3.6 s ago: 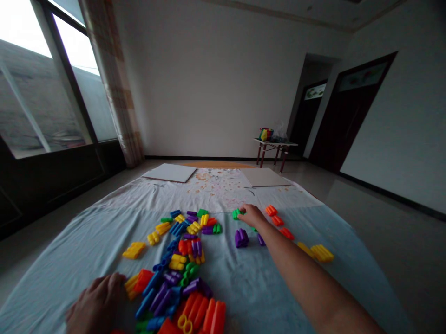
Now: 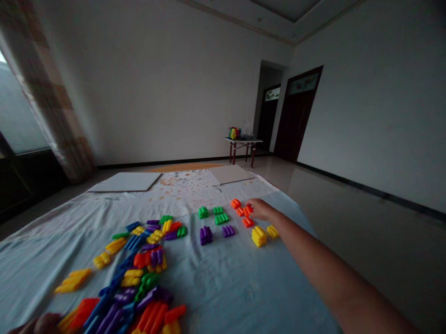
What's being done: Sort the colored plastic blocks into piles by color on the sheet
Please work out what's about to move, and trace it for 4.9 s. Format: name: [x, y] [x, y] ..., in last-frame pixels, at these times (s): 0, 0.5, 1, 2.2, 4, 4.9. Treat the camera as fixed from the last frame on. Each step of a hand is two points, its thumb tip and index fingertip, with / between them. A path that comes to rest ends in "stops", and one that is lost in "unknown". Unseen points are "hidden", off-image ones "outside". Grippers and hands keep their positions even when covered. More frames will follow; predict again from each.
orange ribbed block: [249, 208] [248, 218] [250, 221] stops
orange ribbed block: hidden hidden hidden [210, 270] [251, 205] [251, 205]
right hand: [251, 216]/[244, 210] [252, 225]/[245, 217] [210, 258]/[202, 253] [210, 266]/[209, 257] [246, 196]/[247, 191] outside

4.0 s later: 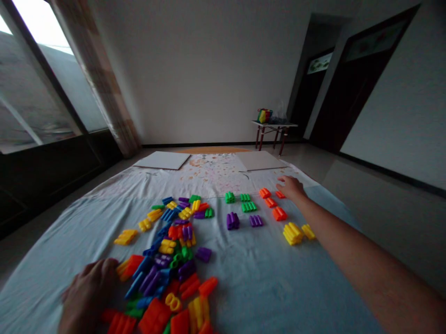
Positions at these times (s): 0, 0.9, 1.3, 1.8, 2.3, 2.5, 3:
long green block: outside outside outside [177, 311] [187, 276] [188, 282] hidden
right hand: [277, 185]/[277, 181] outside/[129, 299] [135, 322]/[129, 298] outside outside outside outside/[167, 304]

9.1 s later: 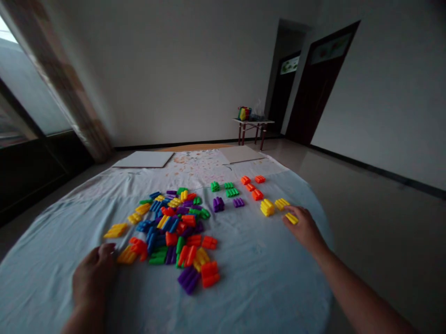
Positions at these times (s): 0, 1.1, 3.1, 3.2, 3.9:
yellow ribbed block: [201, 259] [210, 249] [273, 221] stops
orange three-tube block: [210, 274] [210, 274] [210, 274] [210, 274] [214, 258]
right hand: [281, 217]/[282, 209] [212, 250]/[203, 248] [276, 226]/[273, 217] [276, 225]/[274, 216] [217, 264]/[211, 260]

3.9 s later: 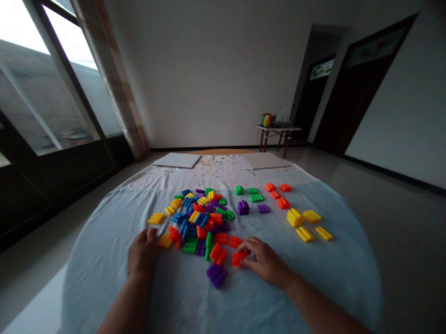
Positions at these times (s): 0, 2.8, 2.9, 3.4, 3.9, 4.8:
orange three-tube block: [240, 257] [275, 192] stops
left hand: [153, 230]/[157, 232] [157, 242]/[150, 239] [158, 243]/[151, 238] [158, 240]/[154, 238] [160, 239]/[160, 237] [158, 239]/[160, 241]
right hand: [244, 263]/[238, 258] [254, 218]/[248, 216] [251, 230]/[246, 228] [259, 242]/[254, 236] stops

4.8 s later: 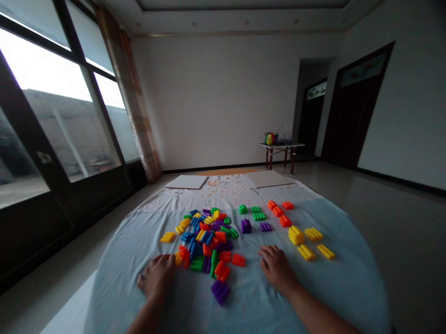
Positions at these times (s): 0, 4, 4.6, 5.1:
long green block: [214, 263] [218, 270] [219, 279] [219, 279]
right hand: [264, 259]/[257, 255] [212, 287]/[211, 266] [226, 269]/[221, 264] [223, 270]/[219, 263]

